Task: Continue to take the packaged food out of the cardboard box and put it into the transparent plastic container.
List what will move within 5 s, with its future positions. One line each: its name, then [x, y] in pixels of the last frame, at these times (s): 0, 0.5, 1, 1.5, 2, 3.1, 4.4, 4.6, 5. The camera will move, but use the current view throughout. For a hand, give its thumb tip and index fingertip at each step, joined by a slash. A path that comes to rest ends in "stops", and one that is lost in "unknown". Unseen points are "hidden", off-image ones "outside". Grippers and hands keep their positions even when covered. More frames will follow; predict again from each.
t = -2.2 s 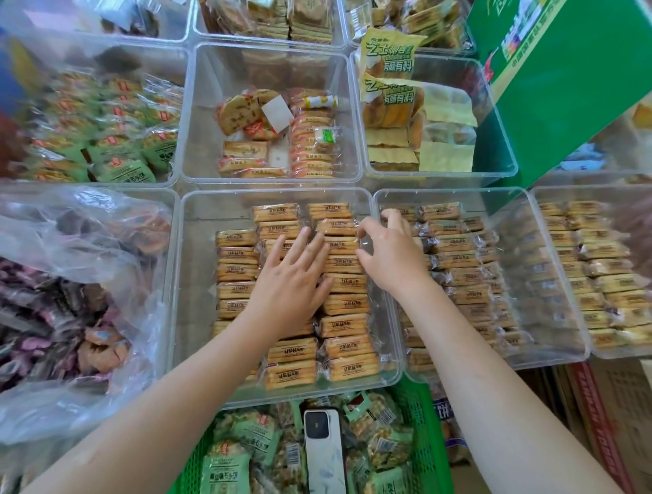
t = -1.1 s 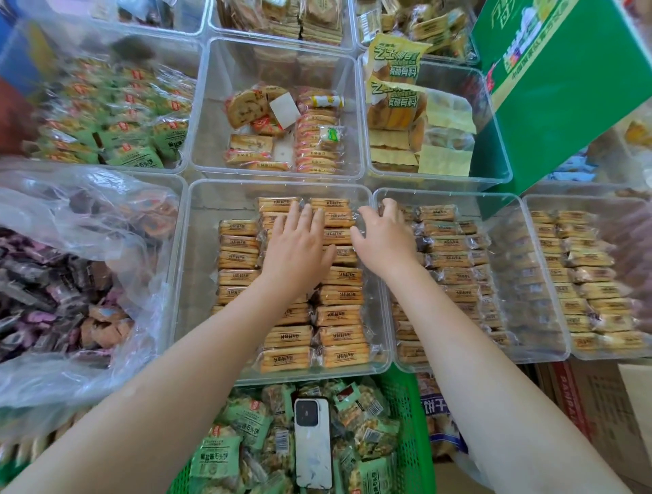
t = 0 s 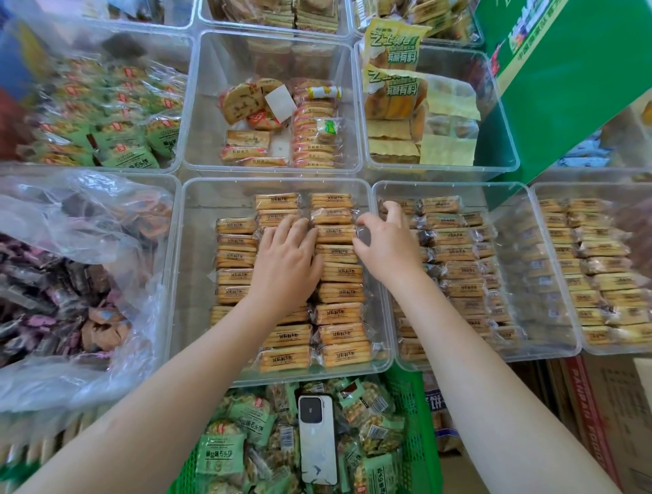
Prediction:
left hand: [318, 250]/[311, 225] [324, 276]/[319, 251] [327, 300]/[320, 262] [330, 311]/[333, 277] [334, 320]/[327, 279] [327, 342]/[322, 300] [347, 335]/[334, 288] [341, 337]/[335, 297] [334, 340]/[326, 297]
right hand: [356, 235]/[361, 221] [359, 257]/[363, 239] [361, 275]/[365, 260] [365, 265]/[368, 265] [361, 277]/[368, 272] [361, 307]/[374, 304] [353, 313]/[354, 281] [360, 305]/[363, 289] [358, 299]/[367, 300]

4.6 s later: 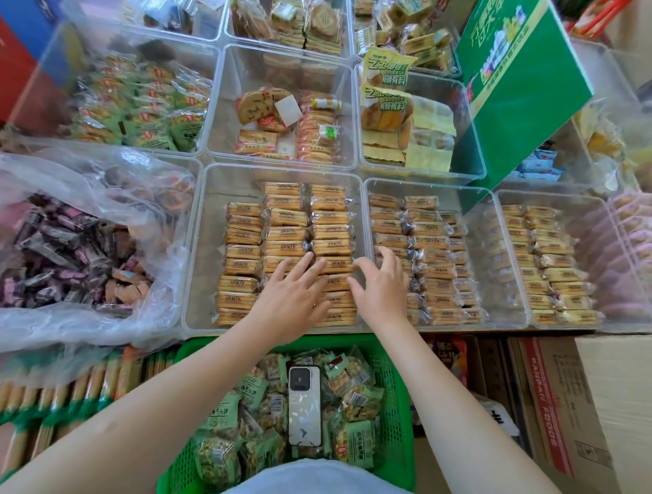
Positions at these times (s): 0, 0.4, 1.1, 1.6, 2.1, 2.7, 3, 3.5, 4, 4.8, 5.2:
left hand: [333, 298]/[329, 270] [327, 302]/[322, 270] [327, 299]/[324, 268] [297, 236]/[286, 205] [293, 243]/[277, 213] [297, 224]/[290, 194] [275, 200]/[260, 186] [272, 201]/[272, 190] [249, 226]/[248, 217] [283, 268]/[280, 290] [263, 250]/[268, 263]
right hand: [349, 278]/[353, 266] [348, 274]/[355, 275] [348, 274]/[345, 241] [308, 236]/[321, 205] [303, 224]/[322, 201] [310, 215]/[321, 190] [309, 221]/[320, 195] [310, 225]/[320, 199] [314, 234]/[320, 211] [317, 321]/[329, 319] [316, 309]/[332, 277]

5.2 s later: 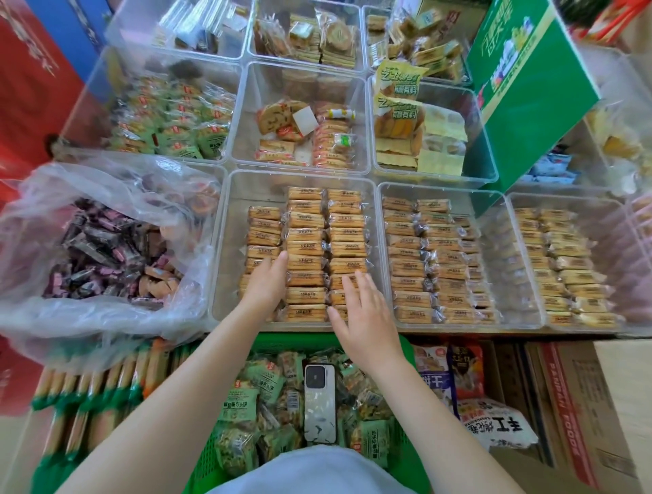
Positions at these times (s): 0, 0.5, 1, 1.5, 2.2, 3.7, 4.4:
left hand: [282, 248]/[286, 261] [222, 260]/[213, 228] [225, 257]/[215, 224] [217, 246]/[215, 222] [211, 247]/[213, 219] stops
right hand: [331, 304]/[346, 274] [278, 251]/[275, 232] [246, 254]/[242, 222] [252, 268]/[244, 230] [238, 255]/[248, 224] [225, 293]/[236, 268] [260, 307]/[253, 279]

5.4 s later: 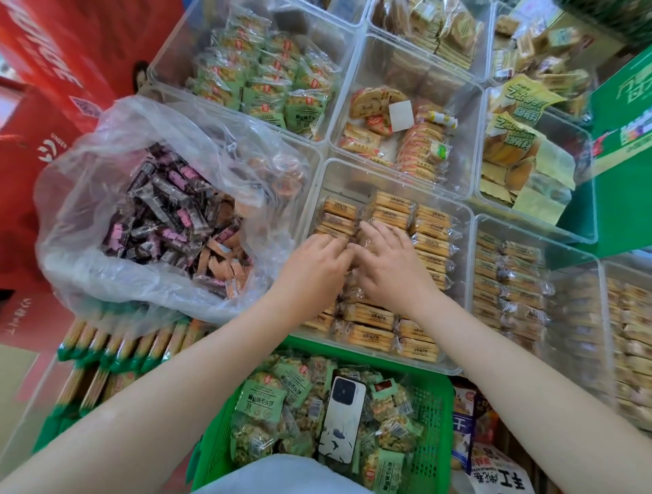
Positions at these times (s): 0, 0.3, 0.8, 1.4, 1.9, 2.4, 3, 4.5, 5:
left hand: [338, 269]/[348, 248] [342, 282]/[350, 241] [343, 282]/[342, 245] [341, 282]/[342, 250] [342, 256]/[339, 229] [344, 253]/[346, 216] [344, 253]/[348, 219] [338, 296]/[344, 257] [341, 300]/[344, 253]
right hand: [352, 266]/[348, 242] [364, 277]/[367, 243] stops

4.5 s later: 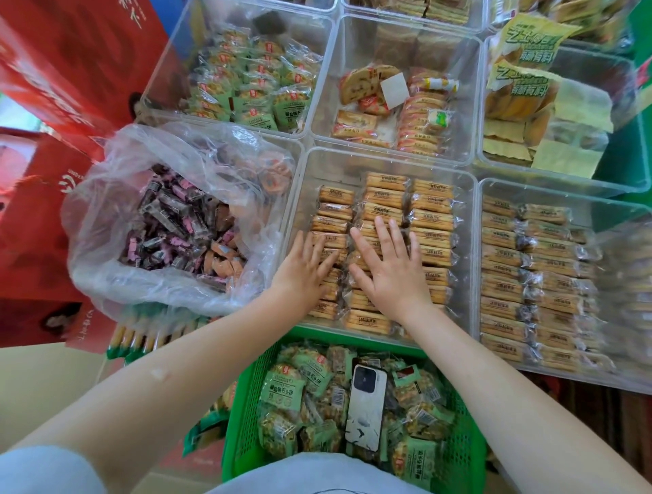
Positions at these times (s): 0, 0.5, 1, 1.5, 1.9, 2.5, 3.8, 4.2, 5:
left hand: [337, 284]/[340, 244] [341, 287]/[340, 240] [288, 266]/[277, 221] [283, 270]/[274, 232] [284, 270]/[274, 232] [293, 280]/[292, 242] [328, 275]/[351, 242] [329, 273]/[347, 240] [333, 275]/[345, 236]
right hand: [354, 262]/[357, 228] [353, 263]/[357, 228] [333, 269]/[347, 220] [290, 302]/[309, 233] [303, 300]/[324, 238] [336, 263]/[341, 225] [352, 272]/[362, 234] stops

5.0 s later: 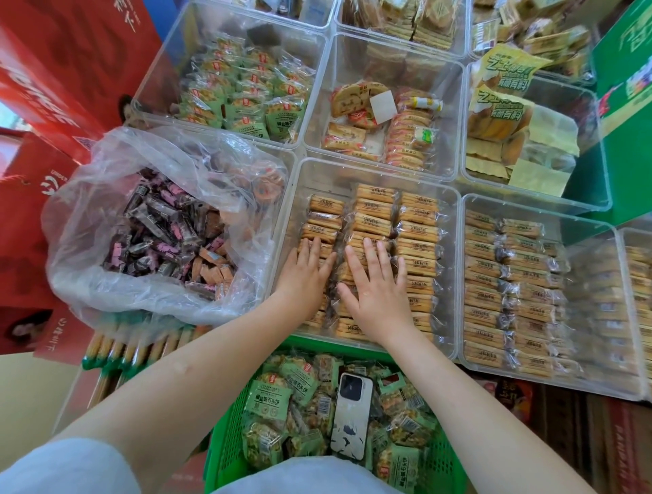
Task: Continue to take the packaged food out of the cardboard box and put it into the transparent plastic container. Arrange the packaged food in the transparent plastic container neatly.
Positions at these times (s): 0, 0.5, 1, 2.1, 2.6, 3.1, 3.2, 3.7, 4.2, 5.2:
left hand: [323, 283]/[335, 245] [330, 254]/[338, 218] [342, 242]/[337, 213] [334, 252]/[333, 219] [360, 249]/[344, 239] [372, 247]/[356, 220] [370, 244]/[358, 219] [321, 300]/[325, 264] [271, 300]/[257, 265] [268, 298]/[257, 267]
right hand: [342, 281]/[351, 245] [342, 281]/[351, 244] [342, 281]/[351, 244] [336, 279]/[348, 241] [379, 264]/[405, 234] [374, 251]/[386, 221] [373, 248]/[384, 220] [365, 281]/[370, 250] [312, 288]/[307, 289] [313, 303]/[289, 289]

